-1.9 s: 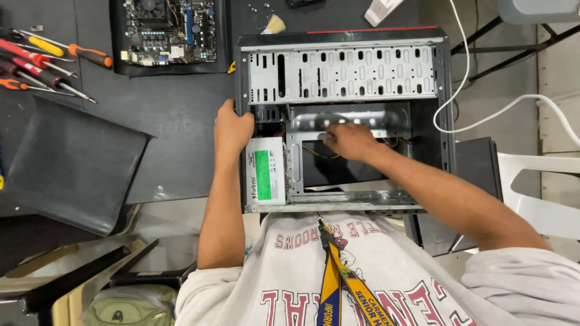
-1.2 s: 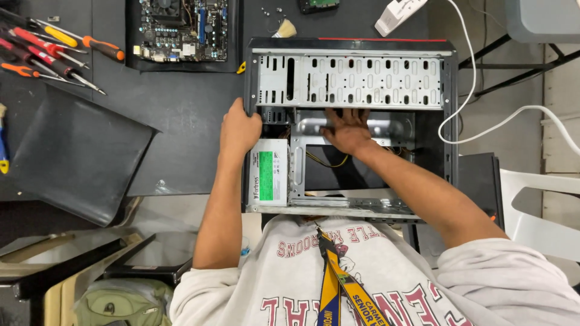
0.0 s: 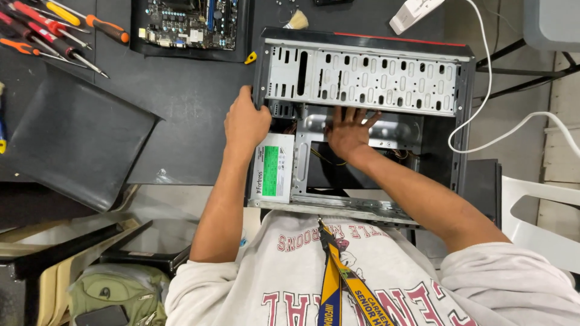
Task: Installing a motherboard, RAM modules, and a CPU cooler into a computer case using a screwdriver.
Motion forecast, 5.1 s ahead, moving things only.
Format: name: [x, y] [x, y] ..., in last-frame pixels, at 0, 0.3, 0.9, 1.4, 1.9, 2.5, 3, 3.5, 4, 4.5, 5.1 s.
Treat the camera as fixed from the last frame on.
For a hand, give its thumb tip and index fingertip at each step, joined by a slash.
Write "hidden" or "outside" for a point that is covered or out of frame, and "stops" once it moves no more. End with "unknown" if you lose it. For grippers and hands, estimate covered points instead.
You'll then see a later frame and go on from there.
yellow and black power cable: [328, 160] [328, 160] [328, 160] [328, 160] [328, 160] [316, 168] [319, 170] hidden hidden hidden hidden
24-pin power connector with orange wires: hidden hidden hidden hidden [363, 115] [345, 121] stops
bundle of front panel wires: [399, 155] [399, 155] [399, 155] [399, 155] [399, 155] [399, 155] [399, 155] [391, 155] [371, 161] [378, 157] [379, 156]
left hand: [262, 111]/[252, 93] [260, 105]/[245, 81] [262, 102]/[247, 81] [260, 107]/[252, 86] [262, 103]/[254, 86] [263, 101]/[258, 87] [310, 169]/[317, 153] [302, 159]/[308, 157] [303, 150]/[308, 147] [312, 151]/[315, 142] [313, 149]/[316, 139]
right hand: [329, 133]/[339, 109] [325, 137]/[342, 120] [366, 127]/[372, 111] [348, 119]/[354, 123] [356, 140]/[361, 121] [312, 174]/[316, 176] [316, 180]/[309, 173] [386, 157]/[391, 139] [372, 170]/[364, 170] [407, 136]/[407, 133] [402, 137]/[406, 135]

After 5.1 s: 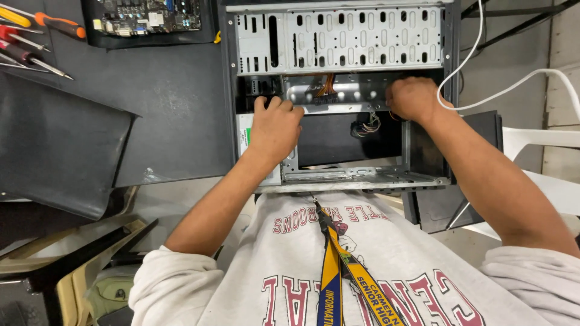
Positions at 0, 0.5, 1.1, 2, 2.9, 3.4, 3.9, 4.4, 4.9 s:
motherboard with CPU fan and RAM: [148, 15] [148, 15] outside outside [334, 67] [440, 66] [428, 92] [381, 115] [376, 113]
yellow and black power cable: hidden [322, 138] [322, 138] [322, 138] [330, 135] [335, 133] [326, 139] [318, 144] [312, 130]
left hand: [297, 127]/[299, 116] [262, 73]/[259, 67] [179, 31]/[150, 23] outside [332, 162]/[322, 119] [329, 137]/[327, 135] [335, 146]/[324, 134] [321, 153]/[318, 149] [311, 135]/[312, 136]
right hand: [390, 101]/[394, 98] [377, 106]/[379, 99] [367, 133]/[363, 125] [364, 131]/[362, 124] unknown

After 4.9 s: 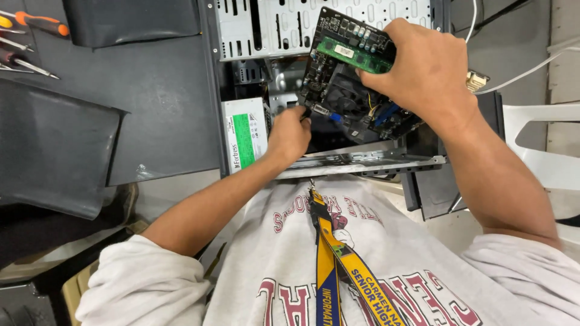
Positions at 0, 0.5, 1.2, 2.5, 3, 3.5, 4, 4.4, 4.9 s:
motherboard with CPU fan and RAM: [367, 83] [366, 89] [368, 92] [354, 98] [343, 100] [339, 108] [329, 113] stops
yellow and black power cable: [306, 114] [306, 114] hidden [294, 136] stops
left hand: [305, 119]/[306, 120] [307, 118]/[310, 120] [307, 122]/[310, 121] [303, 88]/[287, 57] [305, 84]/[298, 88] [301, 92]/[287, 91] [293, 98]/[283, 100] [291, 95]/[285, 102] [287, 101]/[284, 107]
right hand: [364, 71]/[397, 49] [364, 74]/[395, 54] [360, 81]/[391, 62] [348, 83]/[344, 43] [335, 90]/[340, 47] [332, 88]/[339, 69] [316, 79]/[321, 65] [307, 117]/[313, 68] [329, 129]/[305, 81]

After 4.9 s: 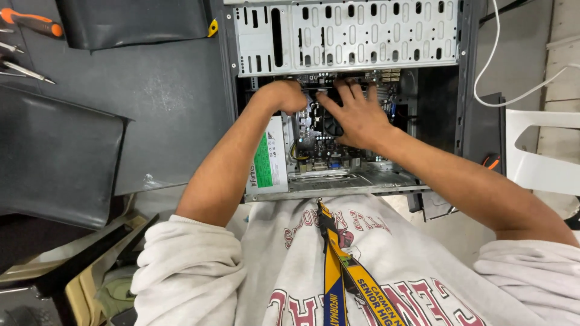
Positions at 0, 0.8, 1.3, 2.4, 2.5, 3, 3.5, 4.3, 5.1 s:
motherboard with CPU fan and RAM: [337, 127] [349, 133] [347, 135] [347, 130] [350, 129] [354, 131] [353, 129] [336, 133] [329, 134]
left hand: [298, 109]/[293, 114] [335, 75]/[329, 81] [341, 72]/[333, 76] [324, 70]/[314, 72] [321, 67]/[311, 70] [319, 66]/[308, 74] [317, 68]/[307, 75] [334, 73]/[324, 70] [330, 73]/[326, 77]
right hand: [339, 140]/[319, 92] [345, 142]/[328, 104] [345, 142]/[327, 107] [350, 142]/[333, 99] [354, 143]/[339, 97] [360, 142]/[348, 96] [364, 142]/[350, 99] [338, 142]/[321, 96] [327, 146]/[312, 102]

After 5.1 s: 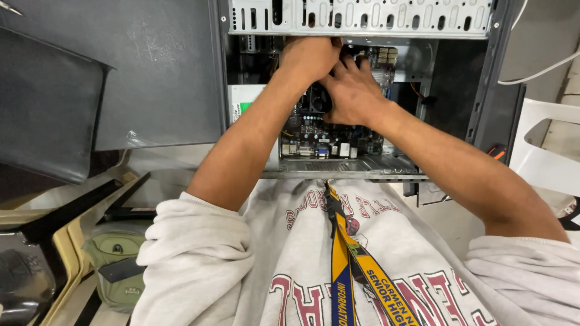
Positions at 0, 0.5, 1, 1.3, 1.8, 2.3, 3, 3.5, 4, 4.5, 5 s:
24-pin power connector with orange wires: hidden hidden hidden hidden [337, 44] [344, 47] [353, 47] stops
left hand: [339, 39]/[334, 44] [338, 41]/[335, 44] [340, 39]/[335, 40] [337, 45]/[334, 49] [322, 49]/[326, 49] [331, 52]/[327, 43] [334, 55]/[345, 44] [341, 57]/[345, 50] [332, 57]/[351, 40] [333, 57]/[352, 35] [328, 43]/[344, 24]
right hand: [327, 123]/[315, 72] [330, 127]/[315, 78] [324, 128]/[312, 78] [335, 94]/[333, 71] [344, 57]/[346, 53] [354, 55]/[355, 49] [359, 59]/[365, 51] [365, 55]/[369, 50] [367, 56]/[369, 50] [368, 56]/[369, 54] [361, 56]/[365, 53]

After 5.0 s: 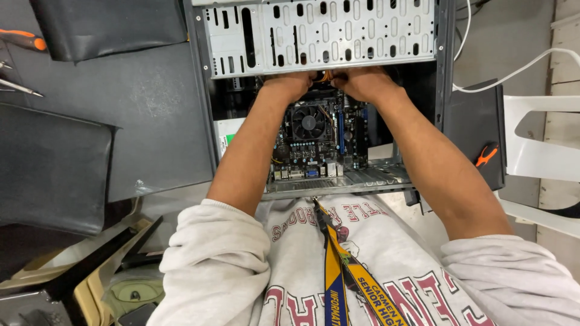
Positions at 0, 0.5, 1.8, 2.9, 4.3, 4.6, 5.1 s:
left hand: [302, 77]/[315, 59] [305, 79]/[315, 64] [311, 93]/[309, 84] [223, 126]/[202, 117] outside outside outside
right hand: [332, 84]/[337, 81] [326, 82]/[335, 79] [323, 86]/[331, 80] [309, 145]/[295, 106] [325, 131]/[333, 116] [364, 139]/[370, 129] [448, 148]/[446, 145]

